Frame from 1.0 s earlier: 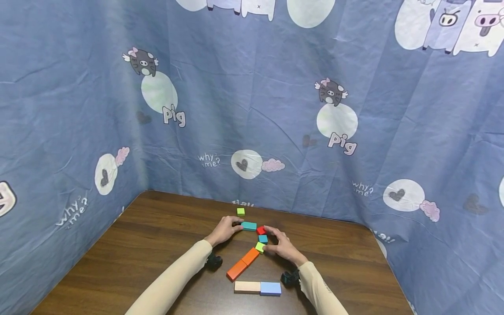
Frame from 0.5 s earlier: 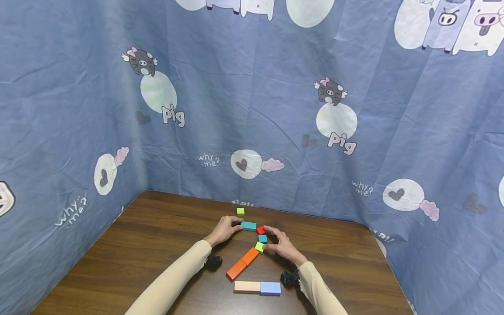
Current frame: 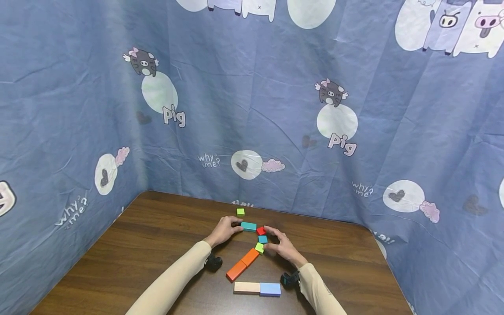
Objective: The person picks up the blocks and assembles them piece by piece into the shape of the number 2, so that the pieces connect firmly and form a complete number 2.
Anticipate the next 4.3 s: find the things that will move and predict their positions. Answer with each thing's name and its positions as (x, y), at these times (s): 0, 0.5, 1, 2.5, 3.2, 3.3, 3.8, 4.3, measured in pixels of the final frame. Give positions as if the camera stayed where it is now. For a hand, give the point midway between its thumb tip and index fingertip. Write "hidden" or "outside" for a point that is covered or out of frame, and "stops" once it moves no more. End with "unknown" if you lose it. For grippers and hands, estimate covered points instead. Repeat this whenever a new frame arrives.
small lime green cube: (241, 212) (241, 212) (241, 212) (240, 212) (237, 214) (237, 215) (235, 219) (236, 223)
left hand: (236, 223) (236, 220) (231, 214) (233, 210) (230, 212) (229, 213) (228, 216) (229, 221)

